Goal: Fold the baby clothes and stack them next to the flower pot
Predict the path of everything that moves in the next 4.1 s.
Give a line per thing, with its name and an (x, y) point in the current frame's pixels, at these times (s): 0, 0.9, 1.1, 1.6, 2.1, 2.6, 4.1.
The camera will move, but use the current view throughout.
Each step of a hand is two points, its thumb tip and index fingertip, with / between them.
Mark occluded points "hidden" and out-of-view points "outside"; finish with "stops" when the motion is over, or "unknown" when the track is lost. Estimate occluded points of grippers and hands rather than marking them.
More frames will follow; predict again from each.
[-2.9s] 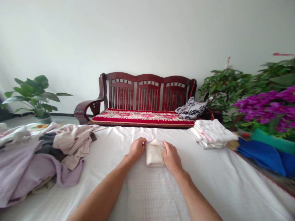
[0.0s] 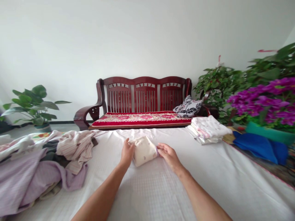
cream baby garment with purple trim: (145, 151) (146, 149) (144, 151) (144, 151) (142, 153) (144, 141) (218, 101)
left hand: (134, 144)/(133, 140) (145, 151)/(143, 143) (145, 151)/(143, 143) (136, 146)/(134, 141) (138, 145)/(137, 146) (138, 139)/(137, 134) (143, 145)/(141, 142)
right hand: (158, 149)/(157, 144) (155, 147)/(153, 144) (149, 151)/(147, 145) (155, 148)/(154, 146) (156, 147)/(153, 150) unknown

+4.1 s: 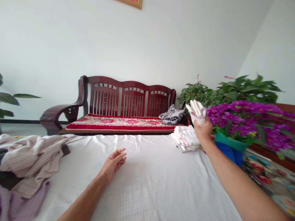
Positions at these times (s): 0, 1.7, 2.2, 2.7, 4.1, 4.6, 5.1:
cream baby garment with purple trim: (197, 113) (188, 134) (186, 134) (185, 135) (191, 138) stops
left hand: (126, 154)/(125, 150) (127, 155)/(126, 151) (127, 155)/(126, 151) (127, 154)/(125, 153) (101, 176)/(109, 170) (76, 168)/(85, 158) outside
right hand: (193, 120)/(196, 116) (200, 139)/(190, 131) (191, 129)/(190, 128) (187, 128)/(186, 127) (145, 165)/(144, 161) (145, 165)/(143, 163) (146, 164)/(145, 161)

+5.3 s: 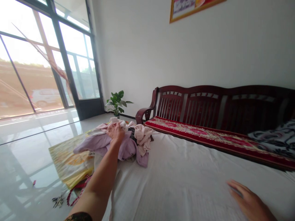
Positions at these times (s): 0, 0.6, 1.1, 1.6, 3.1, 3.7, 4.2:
white baby shirt with pink sleeves: (113, 127) (145, 129) (178, 168) (183, 172) (200, 176) (214, 203) (216, 208)
left hand: (122, 129)/(120, 124) (158, 139)/(161, 130) (169, 161)/(170, 157) (175, 166)/(176, 168) (195, 196)/(200, 198) (180, 157)/(183, 159) (205, 166)/(207, 173)
right hand: (231, 189)/(226, 185) (230, 189)/(226, 185) (231, 189)/(225, 184) (232, 190)/(225, 185) (235, 177)/(229, 173) (239, 185)/(240, 188) (213, 180)/(204, 178)

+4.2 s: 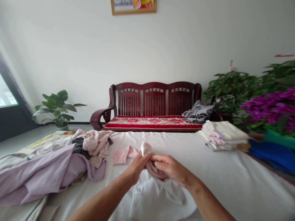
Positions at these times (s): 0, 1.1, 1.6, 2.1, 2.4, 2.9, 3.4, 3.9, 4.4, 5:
white baby shirt with pink sleeves: (157, 187) (155, 154) (166, 138) (162, 170) (160, 165) (159, 169) (159, 172) stops
left hand: (152, 151)/(155, 156) (130, 137)/(128, 139) (116, 107)/(117, 109) (130, 137)/(129, 138) (129, 135)/(129, 137) (148, 152)/(149, 145) (149, 159)/(147, 150) (148, 159)/(146, 151) (148, 159)/(146, 151) (157, 170)/(160, 169)
right hand: (157, 161)/(152, 162) (186, 120)/(183, 121) (229, 98)/(223, 100) (182, 128)/(186, 132) (178, 129)/(180, 132) (162, 152)/(160, 144) (173, 156)/(170, 152) (205, 157)/(209, 158) (217, 148)/(219, 148) (193, 154)/(190, 153)

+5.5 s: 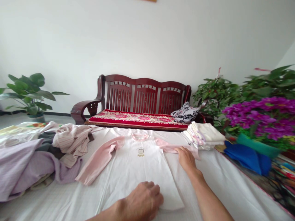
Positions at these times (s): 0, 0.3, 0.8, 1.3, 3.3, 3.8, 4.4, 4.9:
left hand: (155, 209)/(157, 207) (151, 199)/(160, 202) (158, 203)/(164, 206) (157, 205)/(165, 207) (92, 156)/(90, 157) (87, 137)/(90, 136) (121, 146)/(123, 145) (110, 139)/(109, 140)
right hand: (181, 152)/(174, 150) (182, 154)/(178, 154) (182, 145)/(179, 145) (175, 141)/(174, 142) (169, 150)/(170, 146) stops

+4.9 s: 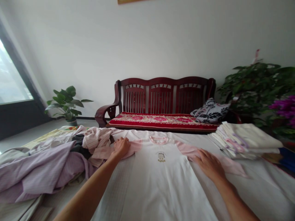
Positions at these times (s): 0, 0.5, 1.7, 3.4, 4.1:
left hand: (128, 142)/(127, 142) (137, 140)/(139, 139) outside (114, 147)/(114, 144) unknown
right hand: (194, 156)/(195, 151) (196, 155)/(196, 151) (190, 208)/(176, 187) (178, 162)/(179, 153) (178, 162)/(178, 153)

